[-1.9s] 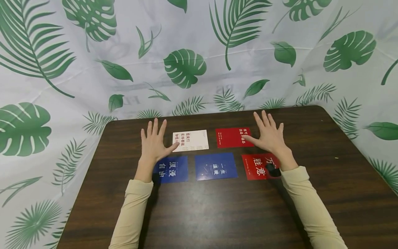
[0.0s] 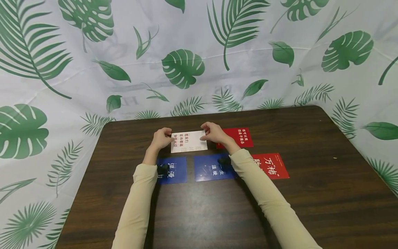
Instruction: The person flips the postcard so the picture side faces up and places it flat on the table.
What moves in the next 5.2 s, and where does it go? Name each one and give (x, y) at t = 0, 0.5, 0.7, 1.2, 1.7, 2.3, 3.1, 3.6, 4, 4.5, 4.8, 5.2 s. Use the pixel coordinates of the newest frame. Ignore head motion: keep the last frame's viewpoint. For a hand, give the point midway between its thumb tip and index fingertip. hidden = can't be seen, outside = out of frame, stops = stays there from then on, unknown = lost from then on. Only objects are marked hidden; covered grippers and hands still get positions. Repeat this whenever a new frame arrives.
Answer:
white postcard with red lettering: (189, 141) (189, 142) (188, 142) (188, 141) (188, 140) (188, 139) (188, 138) (187, 135) stops

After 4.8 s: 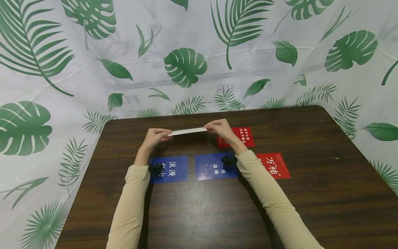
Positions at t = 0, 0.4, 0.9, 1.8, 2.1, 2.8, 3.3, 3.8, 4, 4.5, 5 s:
left hand: (173, 132) (173, 134) (174, 137) (175, 139) (175, 139) (176, 138) (185, 135) (201, 132) (207, 132) (218, 132) (221, 131)
right hand: (207, 126) (206, 130) (205, 135) (204, 138) (205, 138) (204, 135) (210, 132) (222, 130) (228, 129) (239, 128) (245, 128)

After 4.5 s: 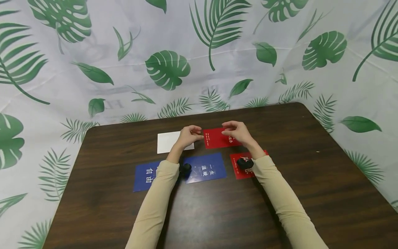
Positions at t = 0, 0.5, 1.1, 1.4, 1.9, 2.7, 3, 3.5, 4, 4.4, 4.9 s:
red postcard with small white lettering: (222, 138) (222, 138) (222, 138) (222, 138) (222, 138) (222, 138) (223, 138) (223, 137) (223, 129) stops
right hand: (225, 129) (231, 128) (234, 130) (234, 131) (234, 131) (234, 130) (237, 133) (241, 135) (240, 128) (241, 126) (239, 130)

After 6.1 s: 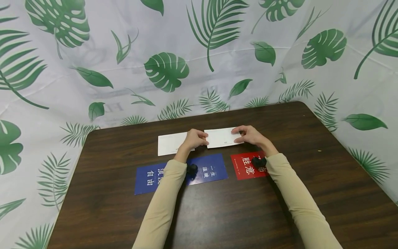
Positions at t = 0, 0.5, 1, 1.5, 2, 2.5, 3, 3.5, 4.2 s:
left hand: (210, 140) (211, 141) (211, 140) (210, 140) (205, 138) (195, 139) (185, 142) (170, 147) (149, 158)
right hand: (235, 137) (235, 137) (236, 138) (235, 137) (232, 134) (219, 136) (202, 141) (188, 148) (175, 158)

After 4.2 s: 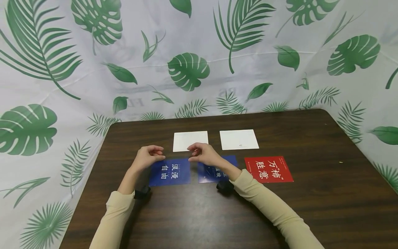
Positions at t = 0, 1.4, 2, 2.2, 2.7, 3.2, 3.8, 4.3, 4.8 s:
blue postcard with large white lettering: (170, 172) (170, 172) (170, 172) (171, 172) (171, 172) (169, 171) (165, 165) (166, 168) (168, 171)
left hand: (165, 154) (156, 165) (156, 167) (156, 167) (157, 167) (154, 169) (149, 168) (150, 167) (152, 172)
right hand: (190, 155) (188, 164) (188, 166) (189, 166) (189, 166) (190, 167) (188, 162) (187, 167) (187, 171)

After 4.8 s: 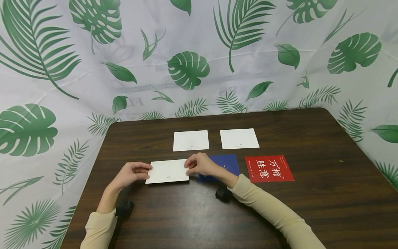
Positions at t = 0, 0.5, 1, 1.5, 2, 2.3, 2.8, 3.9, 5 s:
left hand: (152, 172) (154, 173) (154, 173) (154, 173) (157, 170) (165, 166) (182, 162) (204, 161) (205, 163)
right hand: (187, 170) (187, 171) (186, 171) (186, 172) (188, 167) (194, 164) (206, 158) (227, 157) (231, 162)

